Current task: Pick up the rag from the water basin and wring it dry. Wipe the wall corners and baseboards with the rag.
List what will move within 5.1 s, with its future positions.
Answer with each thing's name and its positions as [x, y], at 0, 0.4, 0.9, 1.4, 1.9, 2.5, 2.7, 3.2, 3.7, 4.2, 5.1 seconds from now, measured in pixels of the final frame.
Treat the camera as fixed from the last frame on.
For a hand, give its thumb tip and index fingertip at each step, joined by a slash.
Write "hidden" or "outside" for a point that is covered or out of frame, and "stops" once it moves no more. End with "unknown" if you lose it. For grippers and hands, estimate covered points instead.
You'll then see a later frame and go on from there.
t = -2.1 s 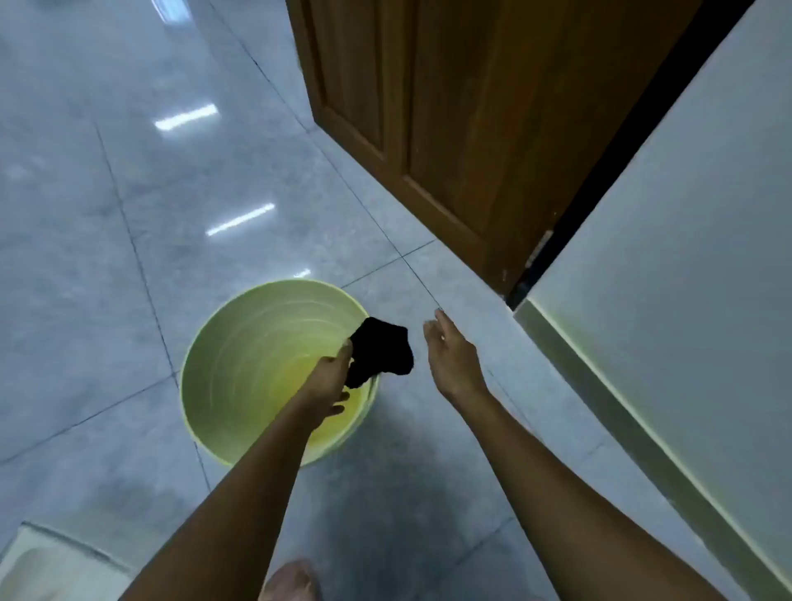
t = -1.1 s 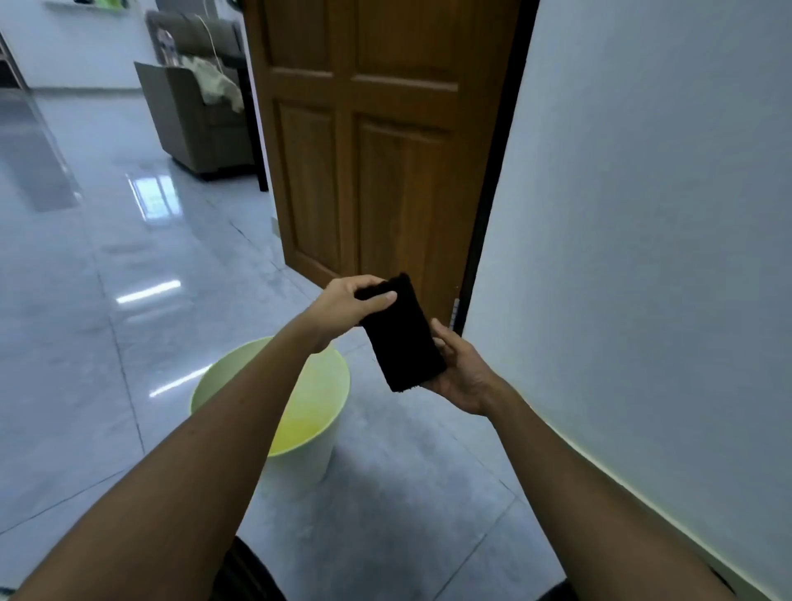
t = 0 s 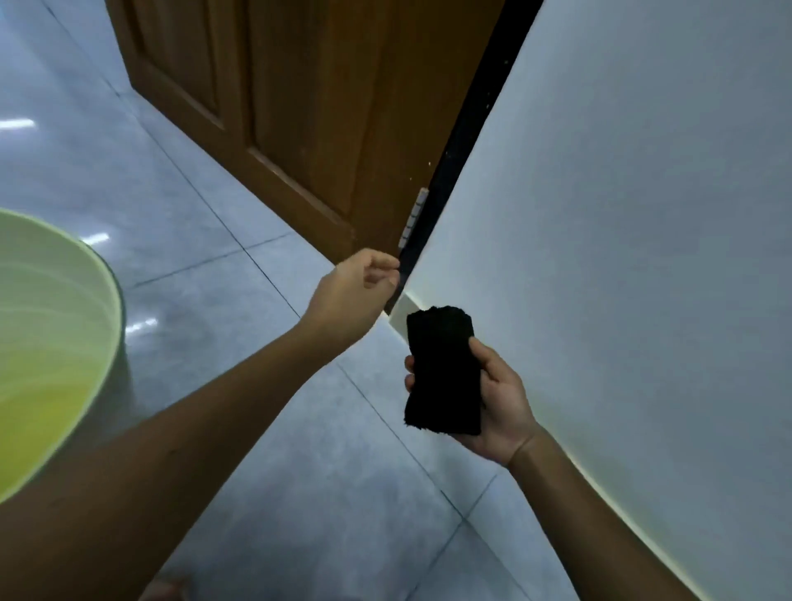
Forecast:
black rag: [443, 371] [407, 306] [415, 321] [427, 326] [437, 349] [450, 364] [457, 358] [463, 375] [444, 354] [475, 370] [479, 380]
left hand: [396, 274]/[399, 266] [319, 422]/[318, 381] [358, 440]/[343, 380] [357, 443]/[343, 380] [357, 443]/[343, 381] [357, 444]/[343, 381] [371, 452]/[372, 396] [393, 475]/[392, 414] [391, 476]/[391, 413] [402, 469]/[393, 413] [431, 509]/[432, 449]
right hand: [460, 339]/[412, 345] [404, 308]/[402, 300] [406, 326]/[400, 309] [422, 340]/[418, 322] [434, 366]/[423, 346] [443, 380]/[438, 361] [454, 370]/[447, 353] [458, 391]/[446, 371] [437, 368]/[432, 353] [468, 384]/[457, 364] [470, 399]/[459, 372]

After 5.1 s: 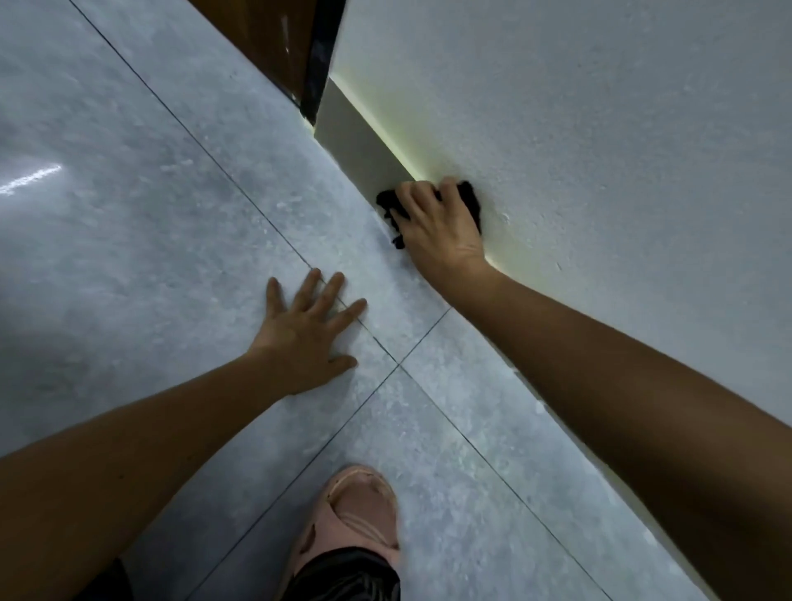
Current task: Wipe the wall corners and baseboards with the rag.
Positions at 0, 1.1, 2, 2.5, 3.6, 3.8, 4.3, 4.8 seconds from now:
black rag: [426, 207] [493, 294] [528, 329] [519, 331] [531, 316] [520, 317] [584, 380] [567, 386]
left hand: [359, 354]/[363, 292] [392, 357]/[403, 307] [421, 392]/[435, 339] [421, 390]/[433, 337] [442, 417]/[454, 361] [442, 409]/[452, 359] [475, 448]/[489, 397] [477, 450]/[488, 396]
right hand: [412, 230]/[401, 197] [476, 314]/[464, 280] [517, 349]/[495, 317] [505, 353]/[488, 320] [523, 346]/[502, 314] [506, 339]/[490, 311] [571, 405]/[546, 374] [549, 409]/[537, 383]

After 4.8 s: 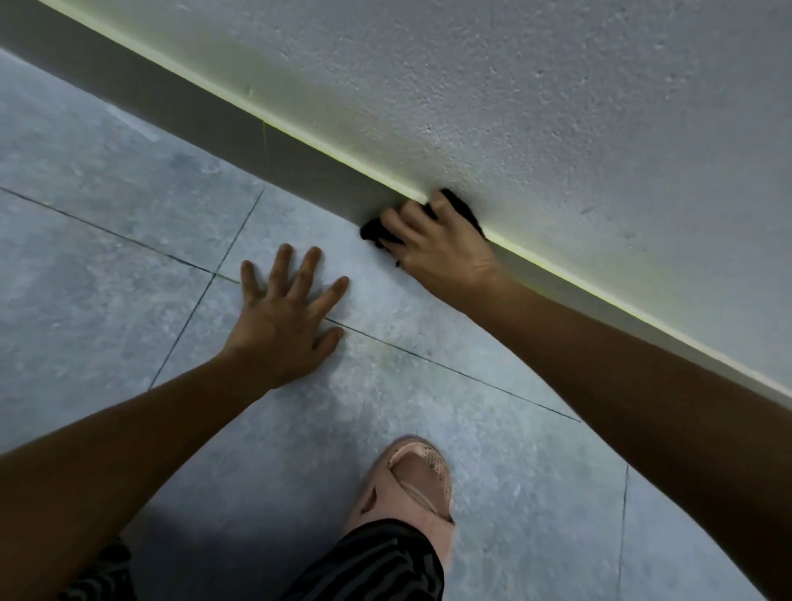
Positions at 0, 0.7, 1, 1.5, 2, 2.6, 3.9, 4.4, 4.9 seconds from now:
black rag: [421, 221] [417, 213] [492, 243] [447, 232] [466, 223] [517, 252] hidden [551, 289] [591, 369]
left hand: [344, 326]/[344, 268] [393, 343]/[393, 285] [397, 343]/[394, 284] [395, 347]/[395, 287] [423, 359]/[431, 306] [433, 369]/[437, 311] [473, 382]/[484, 329] [490, 382]/[504, 332] [490, 383]/[506, 334]
right hand: [409, 253]/[394, 232] [404, 244]/[386, 226] [485, 278]/[466, 266] [433, 255]/[411, 234] [463, 262]/[444, 249] [522, 278]/[499, 264] unknown

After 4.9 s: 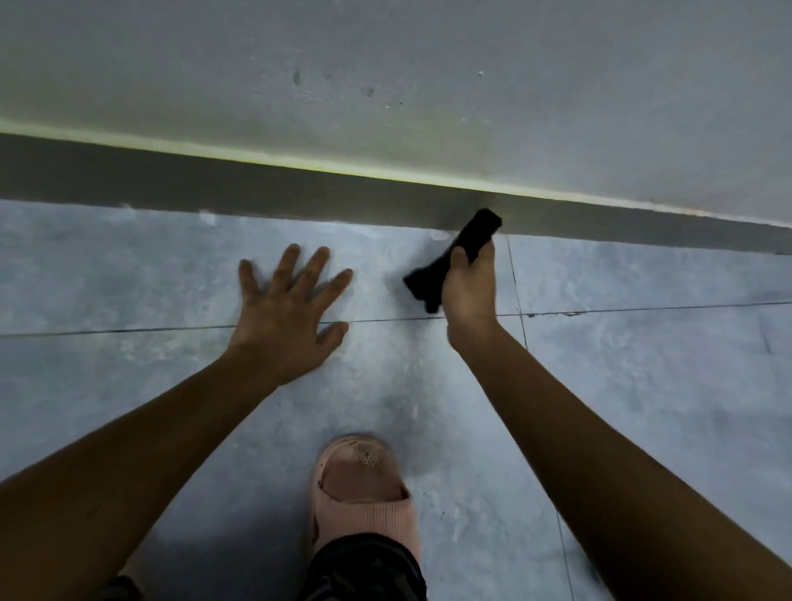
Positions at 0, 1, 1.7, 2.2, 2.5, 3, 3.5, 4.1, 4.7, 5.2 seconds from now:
black rag: [450, 260] [515, 207] [506, 225] [506, 230] [497, 230] [508, 229] [523, 226] [428, 246] [490, 253] [467, 251]
left hand: [348, 319]/[348, 261] [383, 327]/[387, 266] [386, 329]/[389, 267] [384, 331]/[389, 268] [384, 331]/[387, 267] [385, 331]/[388, 267] [385, 331]/[388, 267] [386, 331]/[388, 268] [382, 330]/[386, 269] [354, 335]/[357, 273]
right hand: [458, 252]/[478, 232] [539, 254]/[528, 243] [503, 232]/[504, 218] [508, 236]/[510, 224] [499, 227]/[494, 218] [511, 228]/[506, 217] [519, 230]/[520, 217] [431, 240]/[422, 236] [516, 281]/[493, 233] [481, 279]/[471, 231]

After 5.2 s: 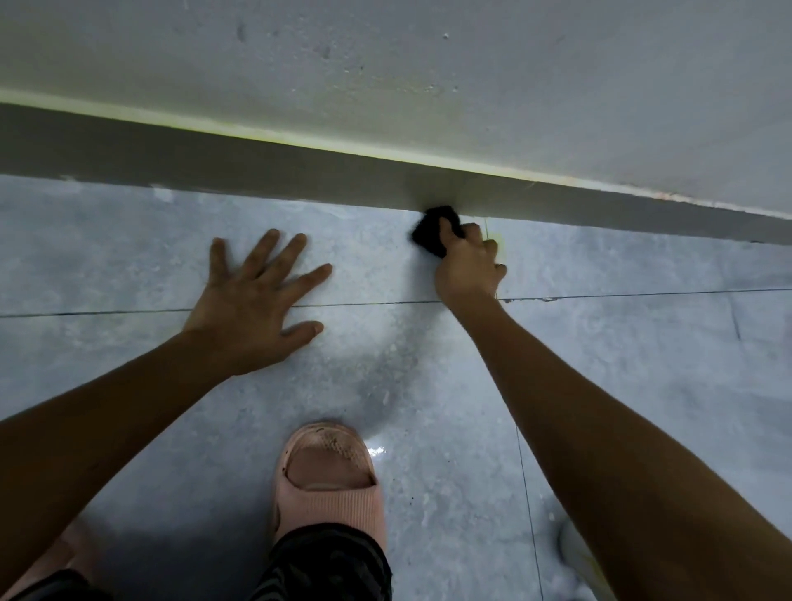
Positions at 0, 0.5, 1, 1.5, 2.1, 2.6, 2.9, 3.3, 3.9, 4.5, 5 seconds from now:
black rag: [443, 234] [508, 239] [508, 261] [475, 258] [482, 268] [523, 272] [488, 257] [518, 263] [510, 259] [469, 254] [408, 272]
left hand: [321, 319]/[326, 255] [322, 319]/[326, 255] [320, 319]/[326, 255] [321, 319]/[326, 255] [322, 321]/[327, 257] [321, 320]/[325, 255] [320, 321]/[325, 255] [321, 319]/[326, 255] [263, 313]/[258, 251] [211, 306]/[203, 247] [213, 309]/[202, 242]
right hand: [457, 263]/[448, 214] [518, 272]/[520, 228] [496, 261]/[515, 233] [468, 276]/[477, 236] [509, 289]/[473, 256] [492, 246]/[540, 262] [457, 253]/[496, 237] [484, 234]/[531, 239] [480, 260]/[513, 234] [439, 272]/[461, 232] [383, 309]/[397, 256]

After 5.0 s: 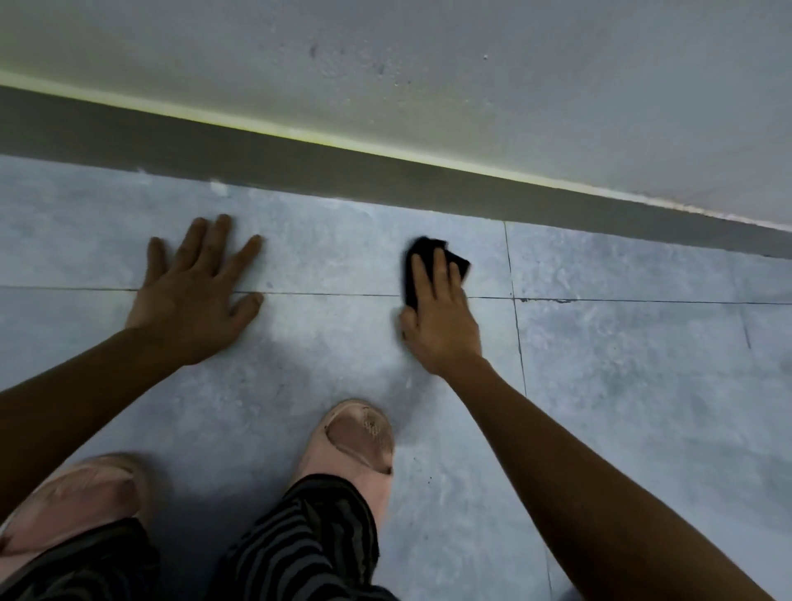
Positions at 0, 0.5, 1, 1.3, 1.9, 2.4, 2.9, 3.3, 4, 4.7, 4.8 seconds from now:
black rag: [433, 269] [323, 243] [363, 228] [279, 218] [225, 205] [185, 203] [261, 210] [100, 196] [177, 206] [95, 193] [103, 196]
left hand: [258, 293]/[251, 233] [196, 282]/[185, 227] [186, 290]/[171, 227] [167, 288]/[152, 227] [117, 283]/[96, 221] [17, 269]/outside outside outside [12, 268]/outside outside outside
right hand: [408, 302]/[423, 254] [287, 281]/[300, 226] [329, 252]/[350, 207] [268, 262]/[261, 207] [208, 245]/[186, 195] [182, 242]/[163, 187] [280, 247]/[246, 204] [135, 240]/[87, 194] [135, 265]/[131, 201] [7, 262]/[42, 184] [54, 261]/[77, 188]

